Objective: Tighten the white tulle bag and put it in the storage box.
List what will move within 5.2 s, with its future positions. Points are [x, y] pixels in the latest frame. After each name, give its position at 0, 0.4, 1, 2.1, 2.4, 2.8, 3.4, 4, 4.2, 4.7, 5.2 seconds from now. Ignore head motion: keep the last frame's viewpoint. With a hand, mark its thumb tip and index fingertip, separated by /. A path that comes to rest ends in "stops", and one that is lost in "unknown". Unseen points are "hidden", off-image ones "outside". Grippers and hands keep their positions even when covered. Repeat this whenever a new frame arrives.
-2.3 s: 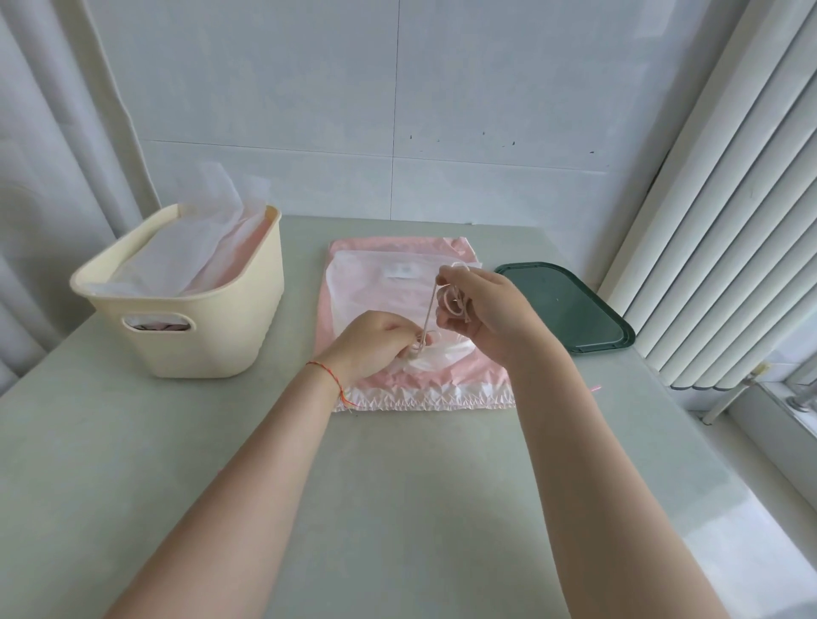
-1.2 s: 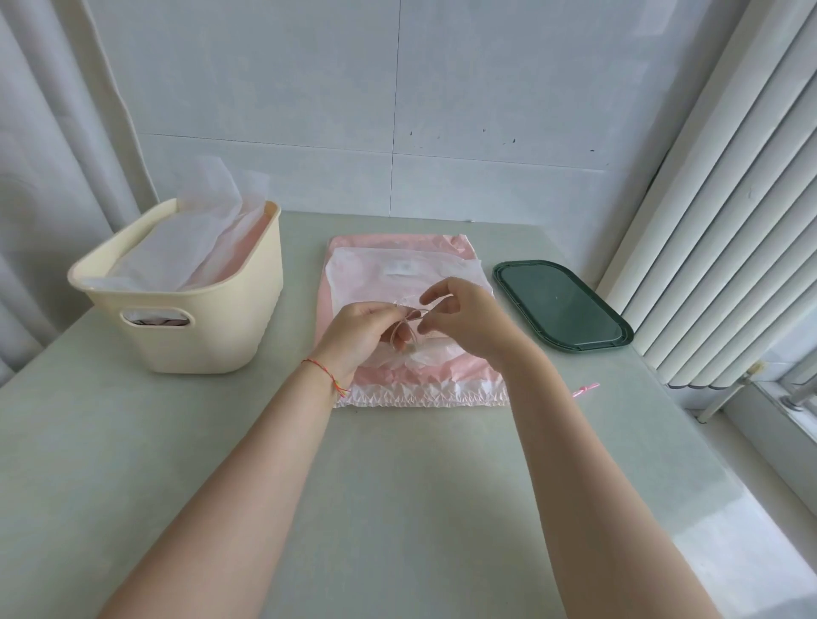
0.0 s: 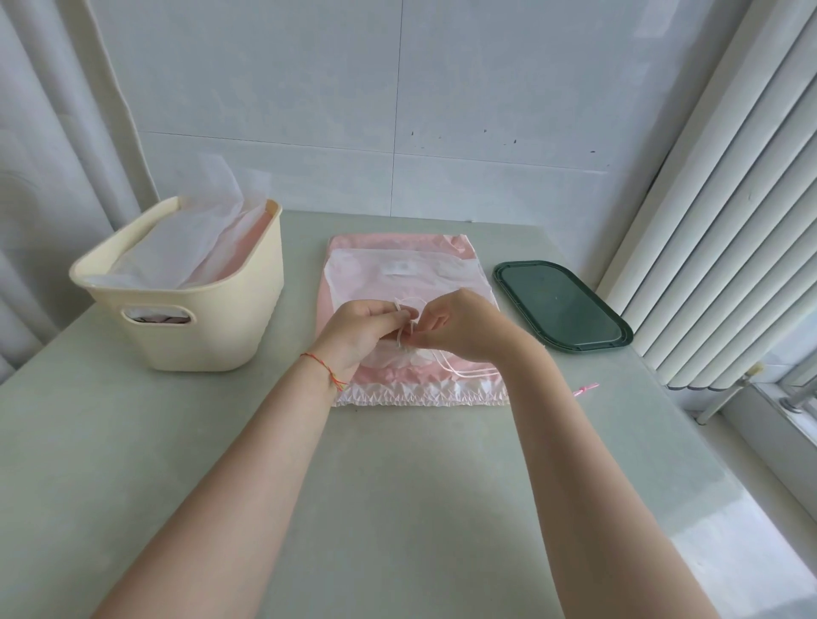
left hand: [414, 315]/[416, 321] [415, 336]/[418, 318] [402, 325]/[406, 328] [394, 321]/[392, 327] [398, 321]/[397, 327] [410, 316]/[412, 335] [365, 305]/[372, 321] [366, 253]/[388, 313] [398, 302]/[382, 309] [379, 273]/[390, 326] [403, 330]/[401, 342]
right hand: [405, 340]/[416, 342] [438, 313]/[416, 313] [416, 336]/[416, 320] [498, 278]/[489, 272] [483, 260]/[464, 299] [459, 267]/[464, 307] [464, 271]/[456, 296] [422, 329]/[427, 319] [419, 329]/[427, 322] stops

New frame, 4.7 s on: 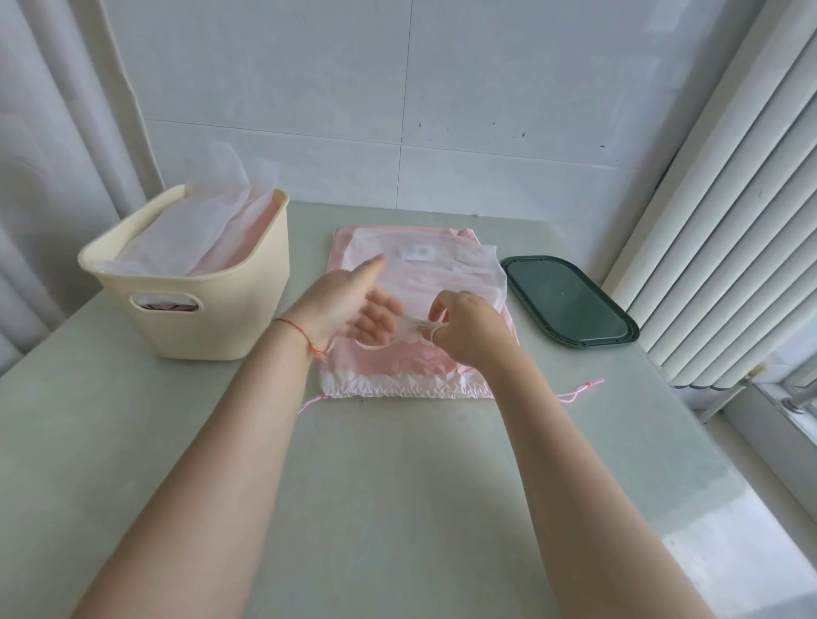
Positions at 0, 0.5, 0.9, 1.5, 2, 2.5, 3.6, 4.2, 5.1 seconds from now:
white tulle drawstring bag: [424, 278] [420, 277] [416, 275] [404, 285] [411, 288] [407, 283] [410, 278] [410, 276] [437, 279]
left hand: [387, 264]/[397, 318] [409, 322]/[407, 334] [419, 302]/[428, 316] [436, 340]/[429, 342] [420, 313]/[432, 332] [407, 303]/[415, 328] [418, 314]/[411, 319] [423, 308]/[410, 316] [412, 311]/[413, 301]
right hand: [428, 325]/[433, 316] [427, 323]/[431, 318] [428, 330]/[421, 327] [465, 262]/[446, 271] [458, 296]/[463, 253] [421, 310]/[426, 310] [419, 309]/[420, 303] [423, 300]/[426, 299] [422, 315]/[419, 326]

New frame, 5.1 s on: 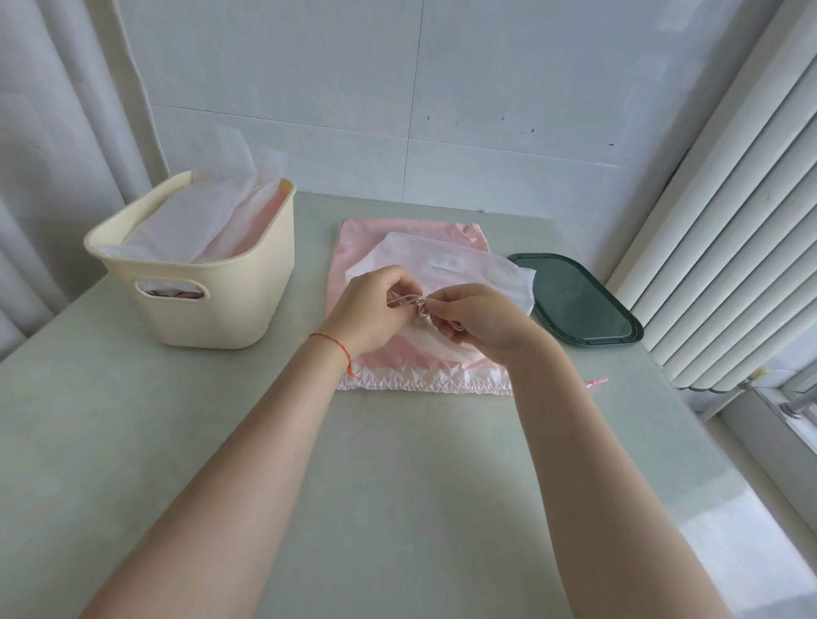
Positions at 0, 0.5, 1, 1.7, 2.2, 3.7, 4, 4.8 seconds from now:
white tulle drawstring bag: [444, 273] [476, 280] [484, 278] [479, 289] [433, 332] [438, 310] [444, 322] [422, 326]
left hand: [418, 304]/[419, 295] [429, 311]/[418, 306] [417, 291]/[415, 310] [382, 301]/[362, 318] [404, 317]/[373, 332] [382, 349]/[395, 304] [380, 276]/[367, 256] [419, 320]/[407, 287]
right hand: [427, 309]/[425, 320] [429, 304]/[425, 316] [434, 313]/[425, 312] [427, 341]/[454, 317] [478, 307]/[500, 332] [453, 376]/[429, 313] [470, 299]/[481, 315] [438, 301]/[432, 300]

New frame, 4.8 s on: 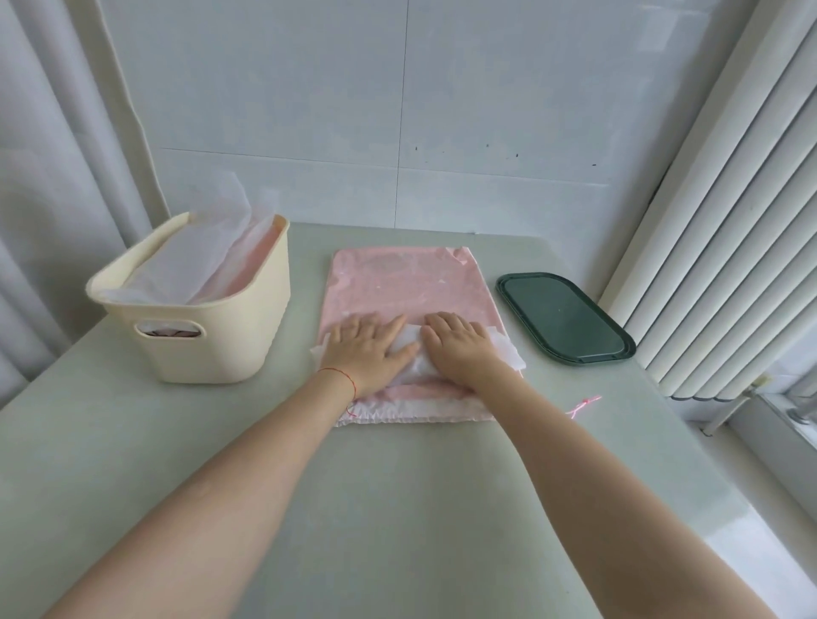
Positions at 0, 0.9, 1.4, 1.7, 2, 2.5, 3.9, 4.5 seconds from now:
white tulle drawstring bag: [416, 351] [417, 274] [247, 231] [223, 247] [224, 262] [209, 261] [231, 270] [249, 282]
left hand: [413, 346]/[400, 313] [288, 264]/[261, 241] [206, 284]/[225, 290] [137, 238]/[173, 242] [201, 258]/[240, 251] [227, 273]/[225, 283] [242, 316]/[243, 266] [247, 313]/[222, 258]
right hand: [431, 326]/[426, 324] [428, 259]/[446, 221] [294, 208]/[287, 193] [259, 245]/[259, 216] [236, 278]/[233, 259] [209, 335]/[248, 308] [244, 291]/[278, 282] [240, 237]/[239, 226]

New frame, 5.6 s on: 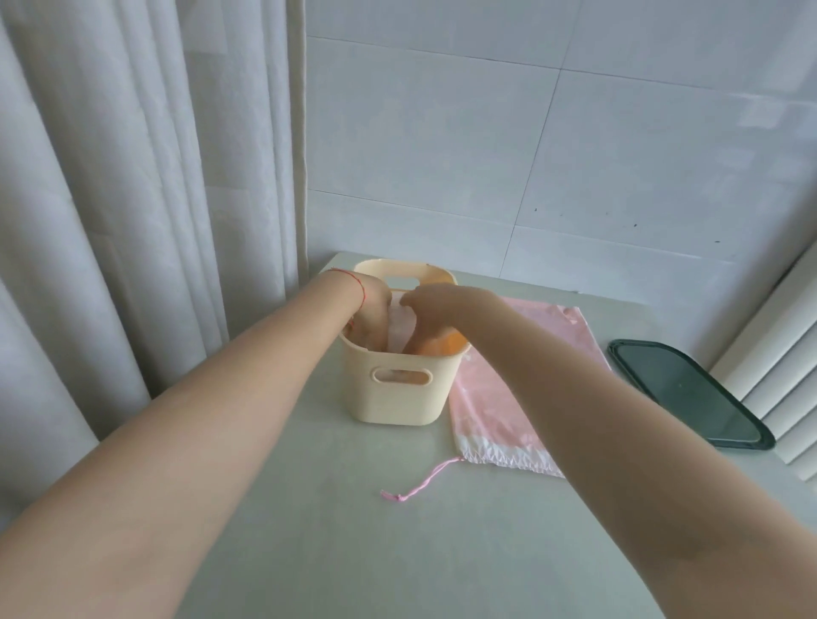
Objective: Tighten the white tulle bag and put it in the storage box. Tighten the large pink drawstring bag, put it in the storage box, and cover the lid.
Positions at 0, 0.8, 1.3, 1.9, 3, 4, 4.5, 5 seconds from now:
white tulle drawstring bag: [401, 325] [381, 286] stops
large pink drawstring bag: [508, 393] [508, 393] [508, 393] [508, 393] [563, 372] [548, 376] [541, 364] [554, 363]
left hand: [381, 354]/[377, 330] [481, 310]/[479, 324] [484, 405]/[467, 397] [480, 407]/[438, 424] [438, 361]/[433, 383] [488, 411]/[450, 422] [441, 389]/[432, 417] [518, 326]/[503, 349]
right hand: [398, 360]/[410, 326] [432, 344]/[411, 349] [513, 482]/[503, 435] [565, 436]/[599, 391] [694, 404]/[705, 424] [607, 418]/[658, 452] [667, 420]/[684, 450] [571, 387]/[580, 362]

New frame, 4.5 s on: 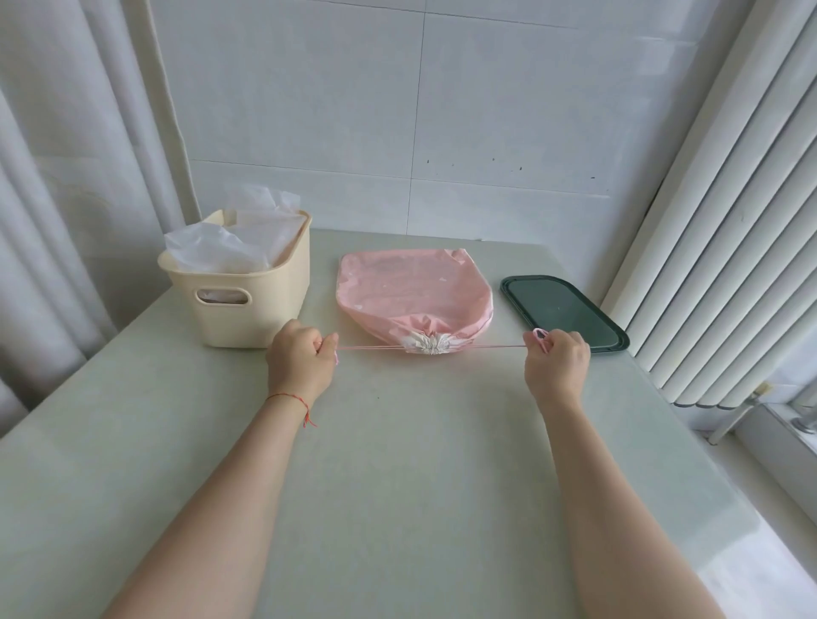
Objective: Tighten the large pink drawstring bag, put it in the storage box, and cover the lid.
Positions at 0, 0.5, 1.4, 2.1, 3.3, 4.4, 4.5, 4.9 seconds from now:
large pink drawstring bag: [414, 299] [415, 291] [411, 287] [401, 288] stops
left hand: [330, 338]/[319, 364] [378, 262]/[370, 287] [429, 348]/[411, 340] [410, 343]/[402, 342] [417, 292]/[427, 303] [430, 311]/[439, 333] [425, 309]/[432, 337] [425, 308]/[420, 342]
right hand: [535, 335]/[543, 357] [435, 313]/[445, 291] [455, 346]/[464, 361] [418, 354]/[434, 362] [421, 330]/[429, 349] [480, 297]/[476, 301] [448, 292]/[453, 289] [425, 324]/[433, 309]

